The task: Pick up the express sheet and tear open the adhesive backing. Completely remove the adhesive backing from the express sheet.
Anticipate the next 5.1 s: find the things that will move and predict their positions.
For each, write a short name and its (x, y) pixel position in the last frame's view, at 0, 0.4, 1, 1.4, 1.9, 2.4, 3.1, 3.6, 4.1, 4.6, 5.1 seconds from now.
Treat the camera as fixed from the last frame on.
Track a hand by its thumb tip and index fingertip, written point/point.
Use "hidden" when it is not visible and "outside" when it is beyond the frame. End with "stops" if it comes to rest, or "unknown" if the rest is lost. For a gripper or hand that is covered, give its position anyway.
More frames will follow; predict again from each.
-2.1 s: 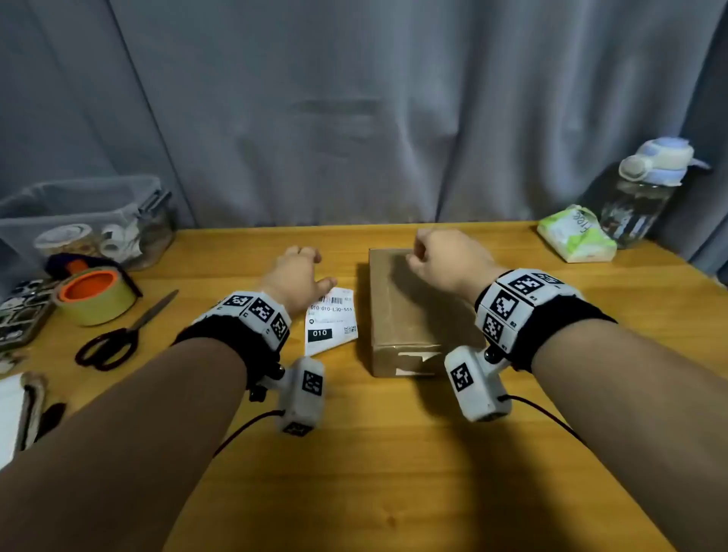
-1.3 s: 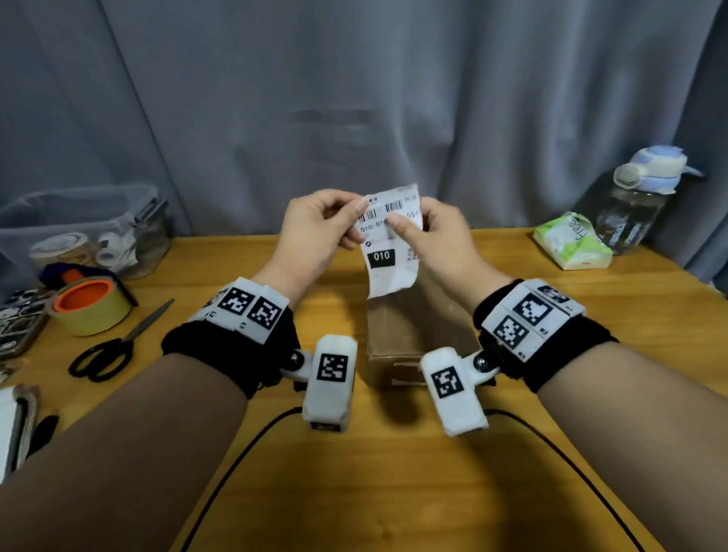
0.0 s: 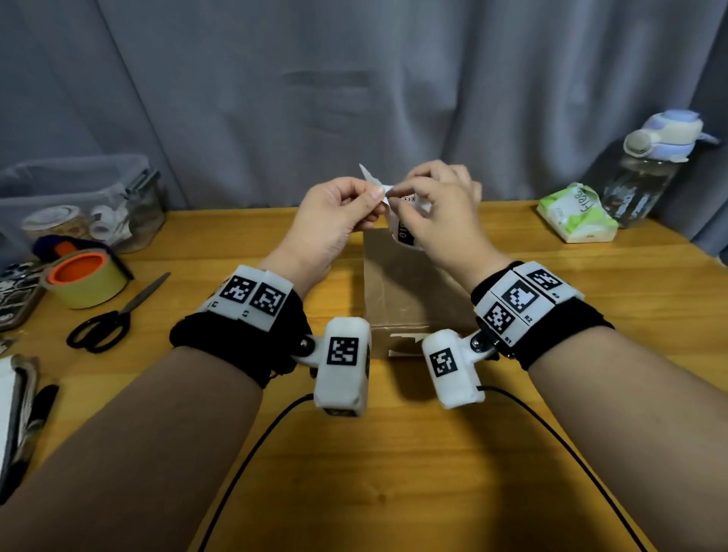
white printed shipping label: (397, 214) (394, 228) (393, 223) (386, 207) (381, 177) (395, 220) (390, 226) (390, 234) (389, 230) (393, 237) (384, 237)
left hand: (381, 190)/(386, 198) (381, 189)/(389, 194) (380, 188)/(389, 192) (382, 194)/(390, 193) (376, 196)/(380, 205) (388, 228)/(383, 225) (369, 189)/(380, 198) (374, 195)/(378, 211) (374, 198)/(382, 212) (378, 206)/(382, 217) (374, 200)/(382, 211)
right hand: (391, 196)/(387, 196) (392, 193)/(382, 187) (388, 192)/(378, 178) (389, 192)/(378, 186) (383, 202)/(373, 190) (396, 184)/(389, 188) (384, 190)/(382, 198) (378, 202)/(378, 207) (385, 193)/(380, 203) (383, 201)/(379, 209) (387, 200)/(396, 166)

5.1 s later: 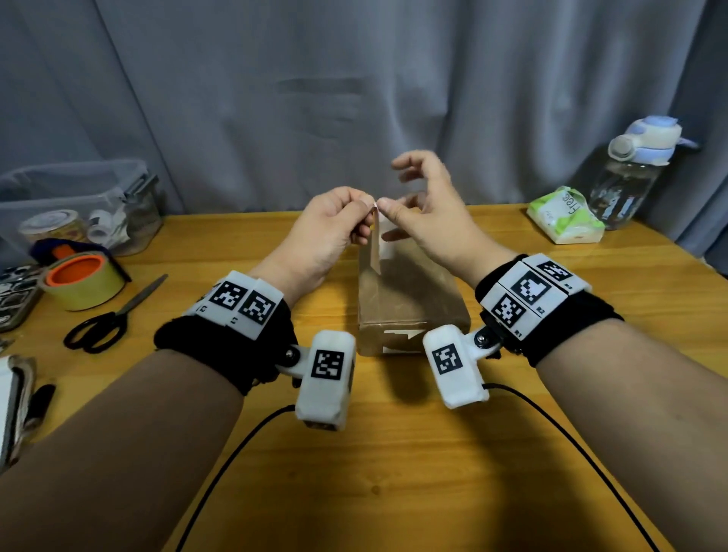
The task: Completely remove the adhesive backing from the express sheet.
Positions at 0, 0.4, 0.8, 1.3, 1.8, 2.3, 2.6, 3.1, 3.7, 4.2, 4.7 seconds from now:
white printed shipping label: (377, 236) (371, 237) (370, 238) (380, 200) (378, 230) (387, 213) (388, 207) (373, 229) (379, 226) (384, 228) (382, 233)
left hand: (367, 201)/(375, 211) (369, 197)/(377, 205) (371, 198)/(378, 207) (376, 195)/(383, 210) (371, 206)/(379, 211) (383, 213)/(383, 215) (383, 217)/(383, 218) (380, 205)/(382, 209) (383, 205)/(384, 211) (368, 214)/(379, 220) (371, 207)/(379, 214)
right hand: (380, 200)/(388, 168) (378, 202)/(379, 211) (381, 205)/(376, 211) (382, 209)/(376, 199) (382, 210)/(375, 207) (385, 210)/(385, 217) (385, 213)/(383, 222) (384, 217)/(377, 210) (386, 211)/(384, 214) (393, 211)/(390, 219) (383, 198)/(379, 219)

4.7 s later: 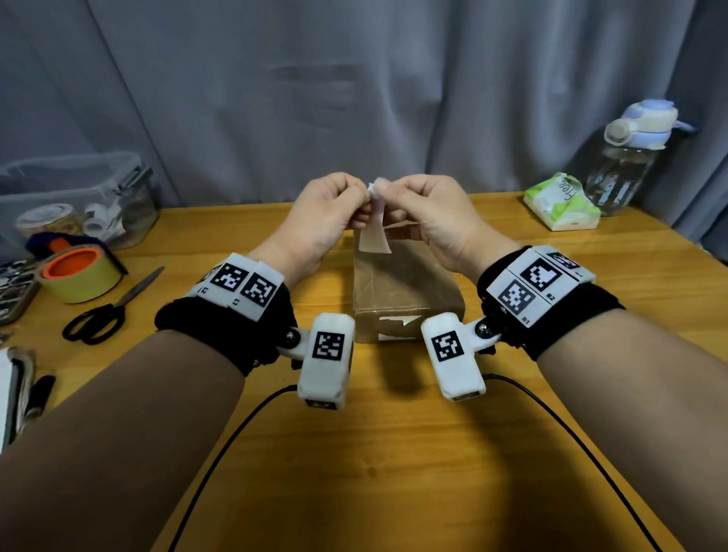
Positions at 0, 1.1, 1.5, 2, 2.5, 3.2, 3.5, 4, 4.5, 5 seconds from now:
white printed shipping label: (375, 220) (387, 190) (379, 194) (391, 184) (389, 171) (383, 166) (385, 173) (377, 161) (372, 176) (379, 177)
white label backing paper: hidden (366, 194) (361, 195) (366, 183) (367, 173) (363, 167) (363, 176) (355, 161) (353, 176) (361, 171)
left hand: (364, 193)/(372, 200) (371, 198)/(370, 208) (359, 199)/(357, 205) (369, 188)/(366, 192) (363, 186)/(374, 192) (368, 180)/(385, 191) (358, 179)/(379, 194) (373, 190)/(374, 204) (369, 203)/(378, 211) (369, 176)/(376, 191)
right hand: (375, 184)/(372, 205) (383, 193)/(381, 206) (389, 194)/(387, 202) (373, 199)/(372, 211) (390, 189)/(391, 202) (384, 191)/(380, 206) (379, 192)/(373, 204) (379, 185)/(373, 200) (380, 198)/(377, 207) (376, 187)/(383, 206)

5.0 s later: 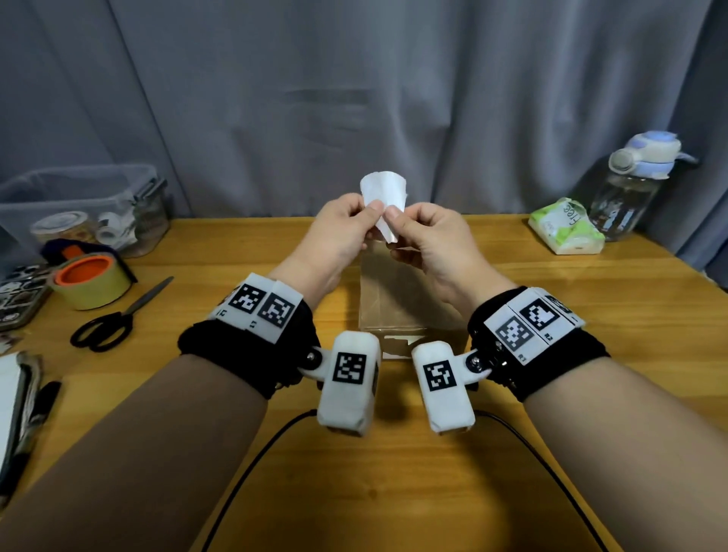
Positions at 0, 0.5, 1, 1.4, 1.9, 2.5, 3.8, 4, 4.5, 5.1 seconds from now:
white printed shipping label: (389, 199) (396, 221) (399, 231) (402, 235) (403, 224) (402, 215) (416, 197) (419, 193) (419, 198) (441, 195)
white label backing paper: (372, 192) (380, 214) (371, 222) (363, 230) (367, 221) (364, 211) (344, 221) (343, 220) (339, 232) (307, 248)
left hand: (379, 197)/(385, 212) (375, 202)/(377, 221) (364, 213)/(357, 228) (349, 219)/(343, 234) (368, 194)/(369, 215) (355, 187)/(342, 214) (314, 210)/(302, 232) (312, 210)/(299, 231) (304, 227)/(294, 246) (303, 232)/(298, 228)
right hand: (386, 209)/(392, 227) (401, 212)/(407, 226) (410, 213)/(415, 224) (417, 213)/(423, 224) (416, 223)/(412, 212) (415, 192)/(418, 207) (452, 174)/(455, 191) (458, 168)/(462, 186) (460, 174)/(465, 194) (462, 177)/(459, 190)

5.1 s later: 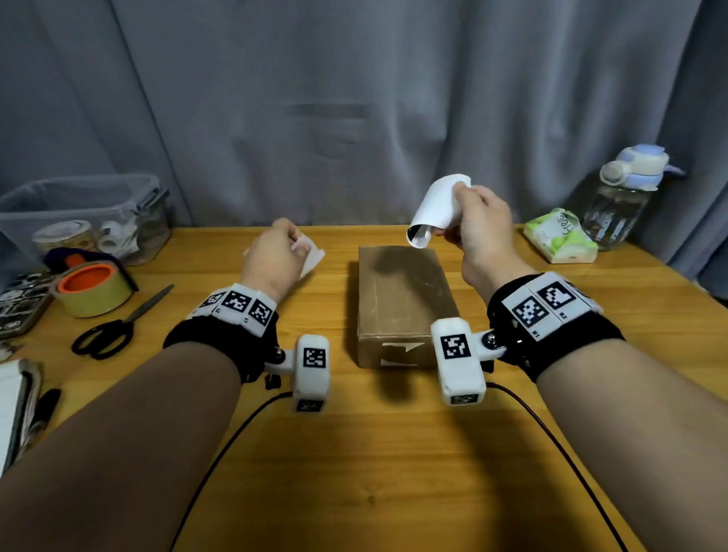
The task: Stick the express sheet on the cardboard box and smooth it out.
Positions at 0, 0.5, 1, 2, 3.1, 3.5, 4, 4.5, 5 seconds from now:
white printed shipping label: (437, 206) (418, 231) (419, 234) (404, 272) (406, 277) (404, 279) (408, 279) (407, 281) (407, 287)
white label backing paper: (307, 257) (302, 338) (308, 332) (322, 321) stops
left hand: (303, 241)/(298, 238) (343, 321)/(326, 309) (416, 253)/(402, 221) (386, 265)/(384, 265) (397, 266)/(393, 270) (389, 270)/(382, 275) (389, 281)/(356, 254) (407, 291)/(365, 254) (408, 307)/(368, 251)
right hand: (457, 189)/(455, 201) (434, 202)/(424, 226) (435, 204)/(419, 229) (422, 298)/(423, 291) (424, 302)/(425, 299) (423, 306)/(424, 302) (442, 283)/(444, 286) (422, 285)/(431, 271) (416, 314)/(418, 291)

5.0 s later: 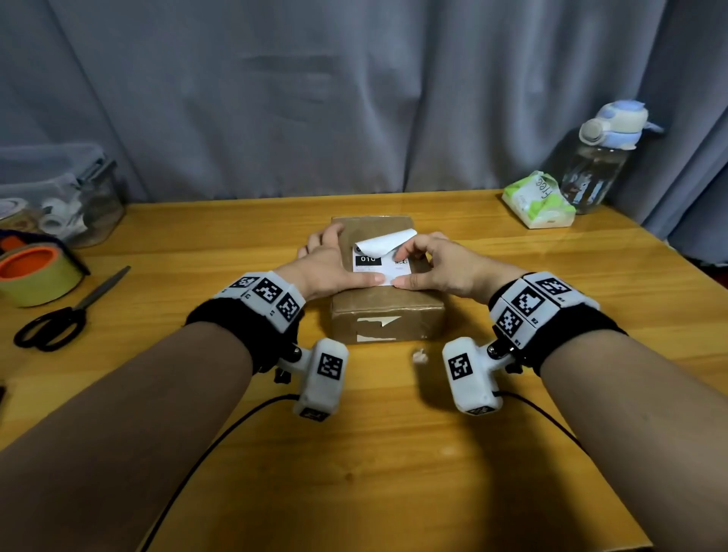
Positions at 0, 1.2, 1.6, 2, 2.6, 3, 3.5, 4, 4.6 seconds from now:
left hand: (384, 279)/(340, 222) (383, 285)/(372, 271) (382, 286)/(372, 242) (382, 290)/(371, 229) (394, 261)/(375, 219) (371, 247)/(353, 218) (383, 255)/(367, 223) (368, 269)/(340, 225) (342, 250)/(343, 230)
right hand: (392, 286)/(394, 262) (393, 274)/(382, 265) (385, 262)/(375, 248) (382, 251)/(373, 233) (372, 232)/(381, 210) (392, 237)/(400, 219) (380, 247)/(381, 224) (381, 258)/(396, 222) (354, 247)/(354, 226)

